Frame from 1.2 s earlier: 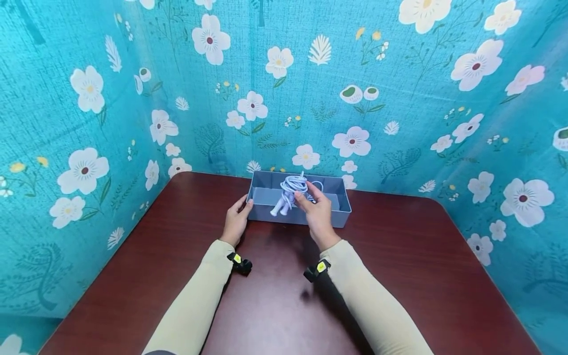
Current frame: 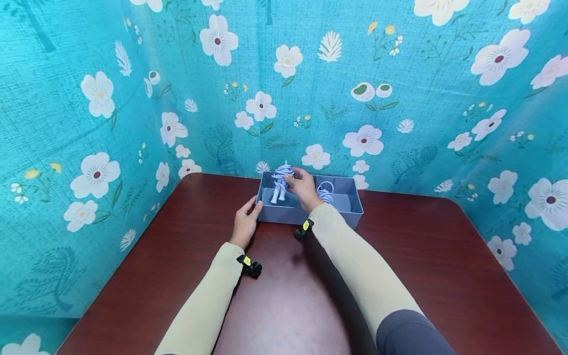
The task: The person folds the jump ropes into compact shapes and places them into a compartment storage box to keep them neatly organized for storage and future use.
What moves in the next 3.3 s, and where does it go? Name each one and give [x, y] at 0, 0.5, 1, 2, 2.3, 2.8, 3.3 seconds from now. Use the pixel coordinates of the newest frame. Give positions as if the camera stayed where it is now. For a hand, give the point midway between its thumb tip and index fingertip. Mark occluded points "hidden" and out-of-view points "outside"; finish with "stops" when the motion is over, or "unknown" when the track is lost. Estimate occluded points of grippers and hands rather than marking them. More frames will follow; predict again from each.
bundled lavender jump rope: [282, 180] [279, 184] [271, 188] [270, 194] stops
right hand: [293, 172] [288, 177] [281, 180] [280, 187] [283, 185] [292, 182] [297, 191]

